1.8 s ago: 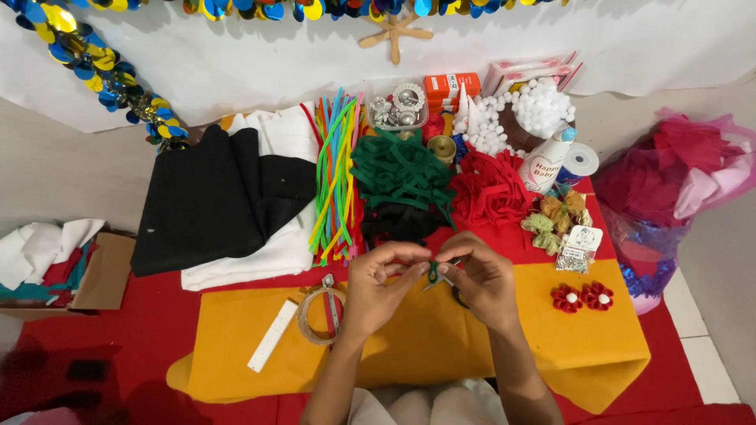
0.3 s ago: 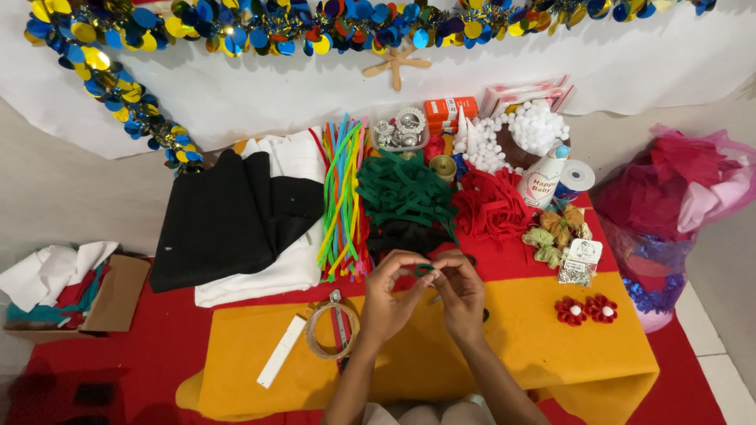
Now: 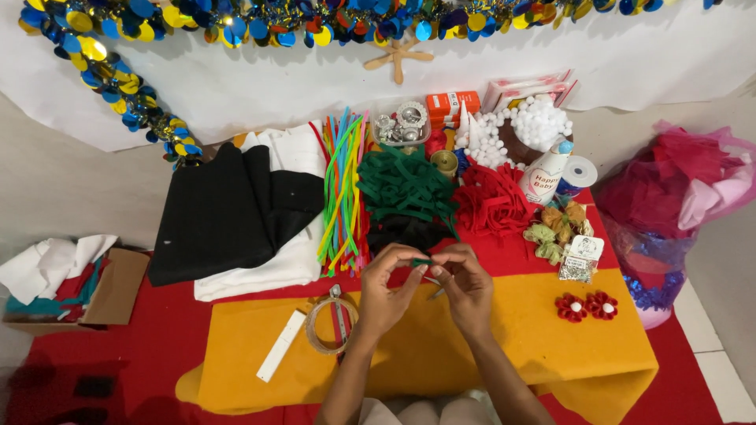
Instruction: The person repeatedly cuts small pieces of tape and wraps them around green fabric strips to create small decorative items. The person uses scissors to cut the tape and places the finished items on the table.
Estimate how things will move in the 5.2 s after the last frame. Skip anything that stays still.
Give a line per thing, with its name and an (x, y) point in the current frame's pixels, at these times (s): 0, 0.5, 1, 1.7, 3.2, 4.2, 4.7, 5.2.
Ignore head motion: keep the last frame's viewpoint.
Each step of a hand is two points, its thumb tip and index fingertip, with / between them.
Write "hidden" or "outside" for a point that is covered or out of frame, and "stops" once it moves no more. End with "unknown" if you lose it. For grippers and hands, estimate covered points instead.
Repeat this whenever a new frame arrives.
small green felt loop: (421, 263) (428, 258) (428, 263) (403, 287) hidden hidden hidden hidden
roll of yellow tape: (332, 325) (332, 325) (332, 325) (332, 325) (416, 345) (407, 319) stops
black-handled scissors: (450, 284) (450, 284) (450, 284) (450, 284) (471, 276) (470, 287) (472, 298) (465, 300)
left hand: (426, 265)/(428, 257) (417, 272)/(412, 235) (419, 288)/(423, 249) (339, 296)/(304, 274) (432, 385)/(408, 307) (427, 297)/(427, 294) (418, 285)/(419, 282) (424, 294)/(424, 285)
right hand: (432, 266)/(433, 258) (437, 257)/(438, 254) (442, 262)/(438, 261) (413, 288)/(411, 286) (455, 309)/(470, 306) (428, 289)/(434, 285) (463, 353)/(496, 306) (456, 346)/(491, 304)

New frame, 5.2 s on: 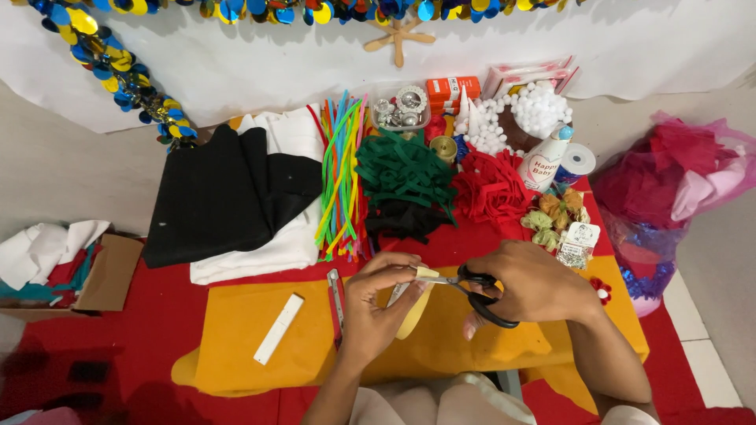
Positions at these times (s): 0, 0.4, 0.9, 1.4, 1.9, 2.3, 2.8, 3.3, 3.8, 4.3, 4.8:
roll of yellow tape: (410, 303) (408, 304) (346, 302) (337, 293) (337, 293) (337, 293) (337, 293) (337, 293) (341, 294) (344, 288) (391, 314)
black-handled scissors: (470, 288) (471, 285) (461, 281) (443, 292) (451, 294) (456, 253) (456, 244) (456, 244) (451, 251) (468, 267) (464, 276)
small piece of yellow tape: hidden (425, 272) (420, 265) (406, 269) (408, 272) (386, 253) (407, 256) (426, 283) (435, 299) stops
left hand: (427, 283)/(427, 273) (426, 282)/(427, 276) (333, 276)/(342, 276) (382, 272)/(378, 258) (403, 278)/(409, 269) (379, 267)/(388, 246) (399, 276)/(411, 248) (393, 292)/(387, 263) (329, 293)/(306, 284) (364, 293)/(352, 261) (391, 283)/(399, 274)
right hand: (458, 335)/(494, 293) (460, 322)/(483, 296) (451, 304)/(475, 296) (443, 312)/(453, 316) (448, 319)/(459, 322) (465, 269)/(473, 243) (414, 257)/(415, 250) (436, 278)/(436, 279) (458, 269)/(469, 239) (475, 287)/(475, 261) (446, 307)/(465, 271)

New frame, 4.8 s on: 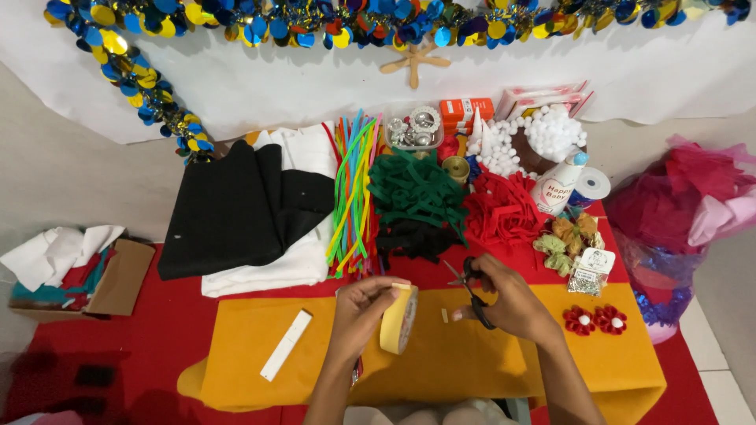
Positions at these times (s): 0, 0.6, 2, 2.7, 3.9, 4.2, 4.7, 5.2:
roll of yellow tape: (398, 318) (405, 303) (416, 291) (418, 292) (363, 308) (342, 294) stops
black-handled scissors: (470, 286) (471, 290) (480, 300) (480, 299) (464, 308) (456, 316) (452, 323) (465, 261)
small piece of yellow tape: hidden hidden hidden (433, 294) (443, 279) (433, 289) (427, 300) (397, 265)
left hand: (398, 290)/(406, 282) (415, 285)/(420, 260) (431, 301)/(412, 273) (432, 305)/(413, 277) (356, 296)/(375, 284) (398, 286)/(400, 276) (412, 291)/(414, 290) (383, 276)/(390, 264)
right hand: (451, 316)/(471, 281) (461, 330)/(479, 285) (474, 343)/(493, 300) (478, 332)/(502, 301) (494, 308)/(482, 337) (483, 313)/(472, 343) (478, 333)/(467, 353) (469, 281)/(478, 245)

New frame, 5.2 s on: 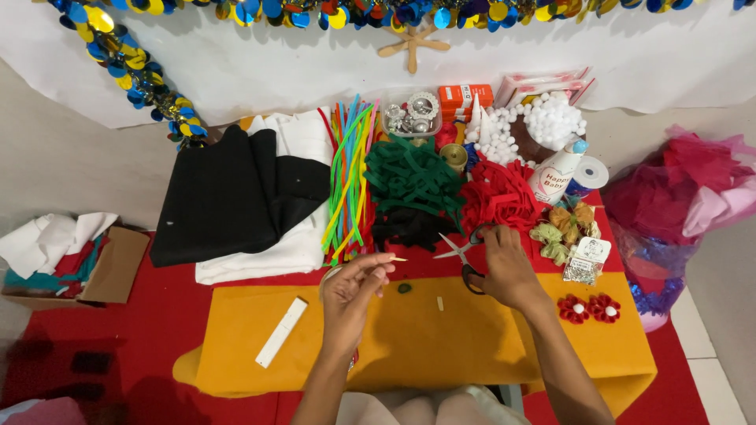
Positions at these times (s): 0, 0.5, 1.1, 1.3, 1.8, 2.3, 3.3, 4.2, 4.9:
small piece of yellow tape: (398, 260) (414, 277) (442, 267) (451, 270) (440, 290) (421, 289) (431, 283) (426, 289) hidden
left hand: (383, 270)/(391, 258) (406, 274)/(406, 272) (409, 304)/(409, 273) (399, 296)/(404, 283) (412, 288)/(416, 273) (415, 299)/(419, 289) (423, 288)/(423, 280) (424, 293)/(414, 280) (425, 302)/(415, 255)
right hand: (469, 274)/(479, 238) (434, 283)/(434, 265) (449, 266)/(446, 267) (458, 270)/(456, 269) (448, 286)/(452, 284) (426, 289)/(434, 283) (442, 295)/(445, 289) (433, 292)/(430, 284) (449, 284)/(445, 279)

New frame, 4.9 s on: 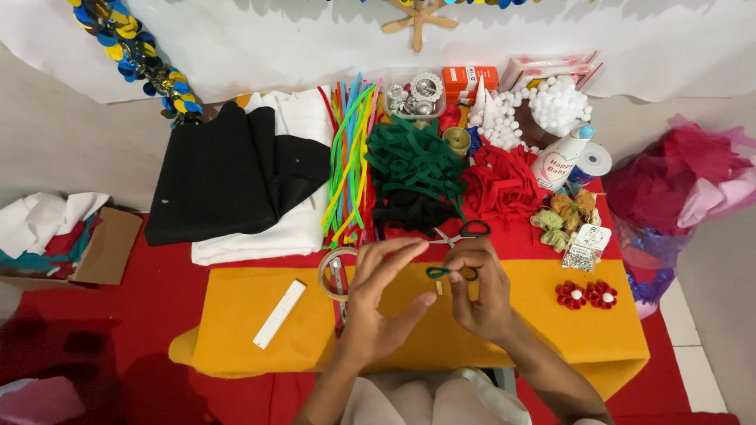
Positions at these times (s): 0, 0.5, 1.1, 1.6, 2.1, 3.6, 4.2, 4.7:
small green felt loop: (436, 272) (434, 259) (434, 280) (423, 276) (409, 278) hidden hidden hidden
roll of yellow tape: (341, 274) (341, 274) (341, 274) (341, 274) (349, 270) (422, 305) (431, 310) (432, 311)
black-handled scissors: (458, 242) (458, 242) (458, 242) (458, 242) (458, 242) (512, 271) (487, 297) (491, 292)
left hand: (434, 290)/(424, 242) (432, 305)/(426, 246) (432, 279)/(432, 271) (417, 272)/(422, 270) (380, 267)/(380, 254) (429, 345)/(415, 256) (434, 352)/(433, 262) (433, 351)/(437, 264)
right hand: (456, 272)/(452, 267) (451, 262)/(448, 258) (445, 276)/(439, 277) (430, 276)/(430, 273) (417, 277)/(417, 275) (499, 312)/(525, 277) (504, 316)/(503, 295) (486, 317)/(513, 297)

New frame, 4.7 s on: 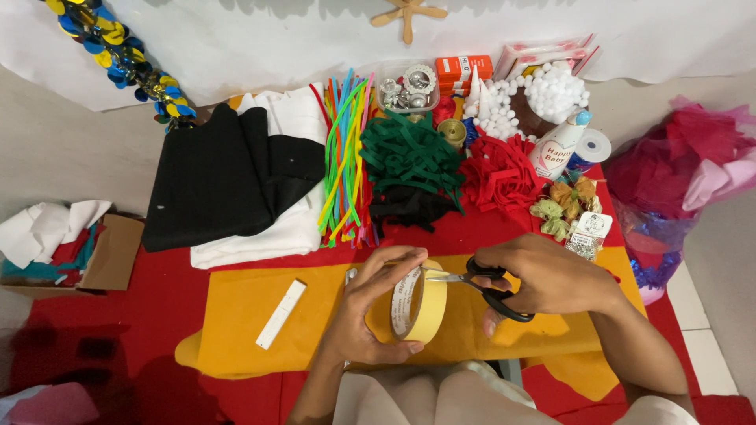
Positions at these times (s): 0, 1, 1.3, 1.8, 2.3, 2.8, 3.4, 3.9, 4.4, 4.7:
roll of yellow tape: (419, 303) (411, 301) (361, 273) (362, 273) (357, 276) stops
black-handled scissors: (478, 282) (477, 274) (478, 281) (480, 292) (457, 316) (463, 325) (463, 254) (461, 261) stops
small piece of yellow tape: hidden (432, 263) (442, 263) (458, 263) (428, 295) (428, 311) (369, 273) (373, 260) stops
left hand: (423, 343)/(425, 257) (419, 337)/(417, 256) (381, 297)/(369, 247) (391, 293)/(368, 259) (426, 296)/(426, 286) (430, 311)/(428, 304) (371, 273)/(363, 253) (370, 265)/(362, 251) (373, 268)/(381, 261) (370, 267)/(378, 258)
right hand: (480, 308)/(506, 287) (471, 303)/(485, 282) (496, 302)/(490, 308) (511, 301)/(494, 320) (480, 318)/(473, 339) (476, 356)/(470, 351) (478, 276)/(479, 237) (441, 187)/(434, 175) (450, 175)/(440, 173) (412, 174)/(398, 173)

